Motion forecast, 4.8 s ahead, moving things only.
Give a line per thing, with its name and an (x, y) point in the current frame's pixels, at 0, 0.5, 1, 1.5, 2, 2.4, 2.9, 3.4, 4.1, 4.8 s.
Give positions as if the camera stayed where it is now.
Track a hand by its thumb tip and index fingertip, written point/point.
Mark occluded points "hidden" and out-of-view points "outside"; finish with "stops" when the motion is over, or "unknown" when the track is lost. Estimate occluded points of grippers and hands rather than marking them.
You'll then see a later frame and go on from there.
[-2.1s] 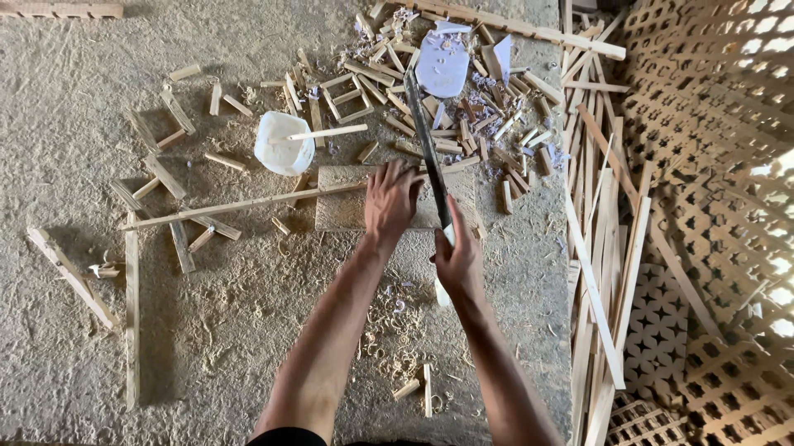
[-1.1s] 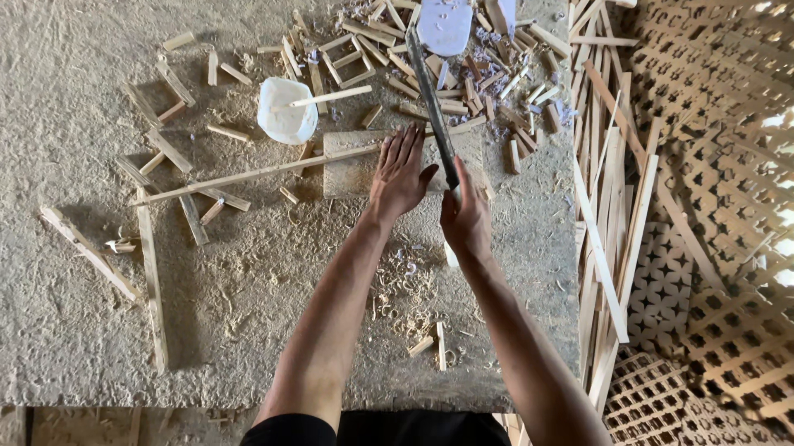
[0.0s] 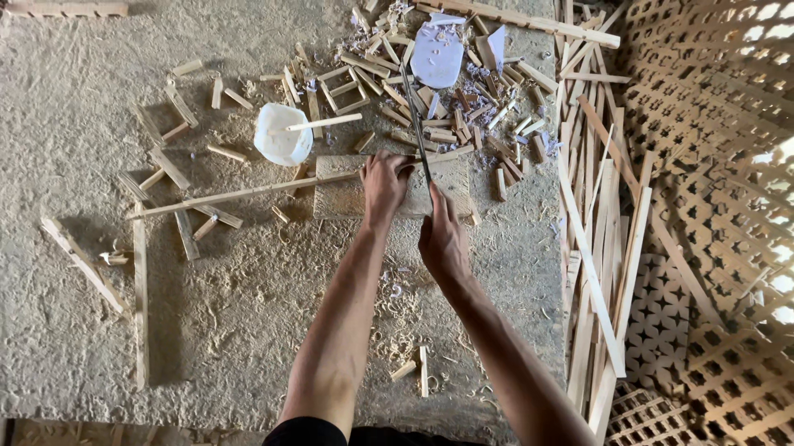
hand saw with pale handle: (427, 170) (429, 176) (429, 181) (428, 185) (429, 197) (427, 196) (428, 200) (437, 226) (447, 196) (425, 187)
right hand: (428, 219)/(428, 182) (426, 218)/(429, 183) (430, 228)/(434, 189) (429, 225)/(436, 190) (432, 247)/(441, 217) (428, 246)/(436, 213) (429, 248)/(436, 214) (439, 280)/(449, 244) (448, 255)/(471, 221) (426, 230)/(438, 205)

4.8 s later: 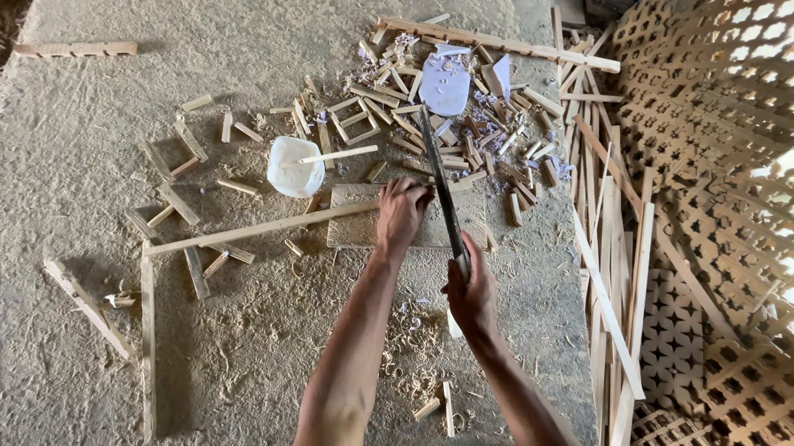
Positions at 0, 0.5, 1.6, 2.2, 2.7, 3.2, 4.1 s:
hand saw with pale handle: (450, 218) (449, 221) (451, 217) (471, 268) (483, 235) (460, 223) (455, 232)
right hand: (454, 263)/(464, 236) (453, 270)/(455, 231) (455, 260)/(458, 222) (477, 320)/(483, 281) (487, 283)/(519, 232) (466, 276)/(476, 249) (459, 280)/(471, 248)

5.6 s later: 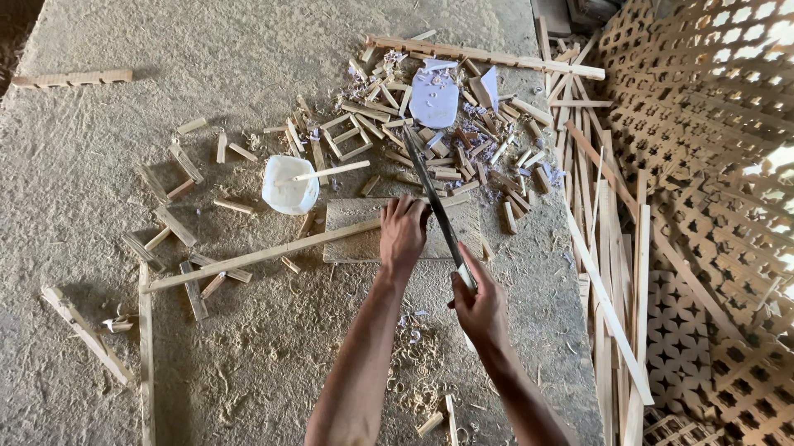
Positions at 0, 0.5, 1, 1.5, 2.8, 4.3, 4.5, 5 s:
hand saw with pale handle: (449, 233) (445, 222) (448, 232) (454, 235) (453, 250) (449, 229) (442, 222) (442, 219)
left hand: (432, 209)/(426, 214) (427, 209)/(422, 214) (422, 214)/(421, 215) (429, 215)/(427, 206) (422, 206)/(418, 198) (427, 208)/(421, 209) stops
right hand: (456, 279)/(460, 250) (451, 268)/(457, 239) (457, 279)/(463, 251) (456, 277)/(472, 245) (465, 305)/(473, 273) (454, 271)/(457, 237) (446, 264)/(451, 232) (444, 265)/(452, 233)

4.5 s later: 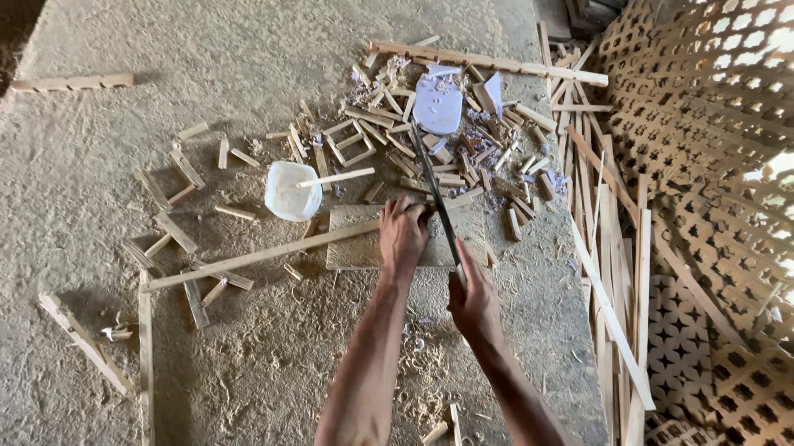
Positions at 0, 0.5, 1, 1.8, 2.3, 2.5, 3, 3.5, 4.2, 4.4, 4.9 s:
hand saw with pale handle: (449, 233) (450, 230) (467, 225) (454, 236) (467, 270) (473, 271) (479, 277) (478, 269) (451, 239) (453, 237) (473, 285)
right hand: (453, 275)/(458, 243) (451, 276)/(460, 243) (475, 273)/(483, 239) (459, 283)/(467, 249) (475, 328)/(483, 292) (484, 325)/(491, 291) (484, 324)/(496, 285) (481, 312)/(491, 274) (461, 285)/(467, 256) (462, 287)/(467, 255) (483, 340)/(488, 302)

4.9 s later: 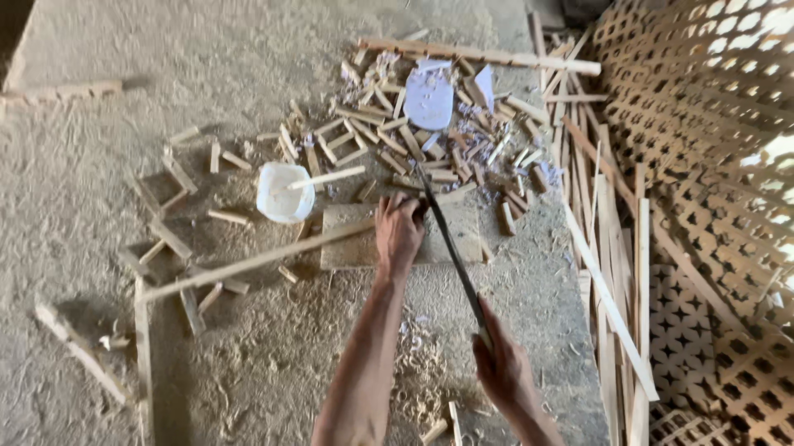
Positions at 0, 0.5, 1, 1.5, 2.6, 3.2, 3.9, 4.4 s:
hand saw with pale handle: (465, 282) (479, 277) (457, 254) (447, 239) (459, 271) (474, 274) (449, 247) (443, 236)
left hand: (426, 209)/(422, 205) (424, 206)/(421, 209) (428, 218)/(425, 218) (426, 220)/(424, 220) (418, 219)/(419, 210) (430, 221)/(424, 223) (426, 216)/(421, 215) (425, 214)/(420, 214)
right hand: (477, 338)/(481, 299) (490, 334)/(496, 292) (465, 298)/(474, 257) (461, 287)/(464, 256) (467, 328)/(476, 292) (482, 314)/(492, 276) (452, 289)/(459, 255) (456, 284)/(461, 258)

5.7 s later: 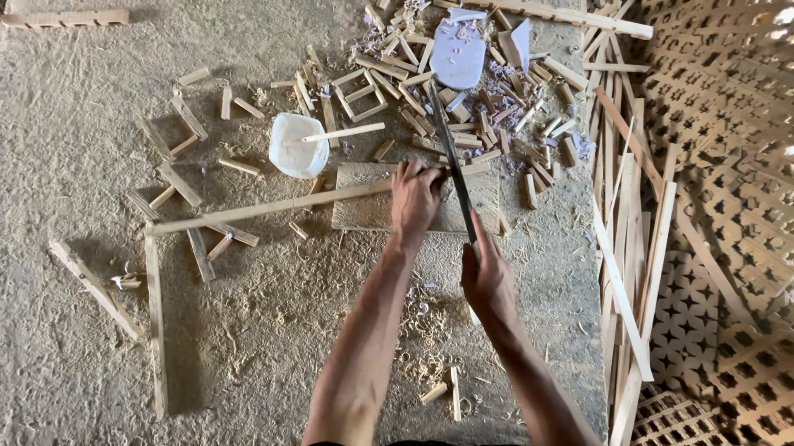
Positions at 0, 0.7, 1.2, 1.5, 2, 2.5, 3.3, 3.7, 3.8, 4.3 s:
hand saw with pale handle: (464, 201) (468, 205) (473, 203) (470, 204) (469, 211) (475, 242) (491, 273) (506, 271) (505, 268) (523, 258)
right hand: (465, 246)/(472, 211) (473, 256)/(475, 222) (477, 250)/(485, 209) (471, 253)/(480, 218) (470, 260)/(477, 226) (477, 297)/(489, 262) (495, 325)/(506, 284) (508, 321)/(521, 272) (510, 321)/(523, 271) (532, 308)/(553, 247)

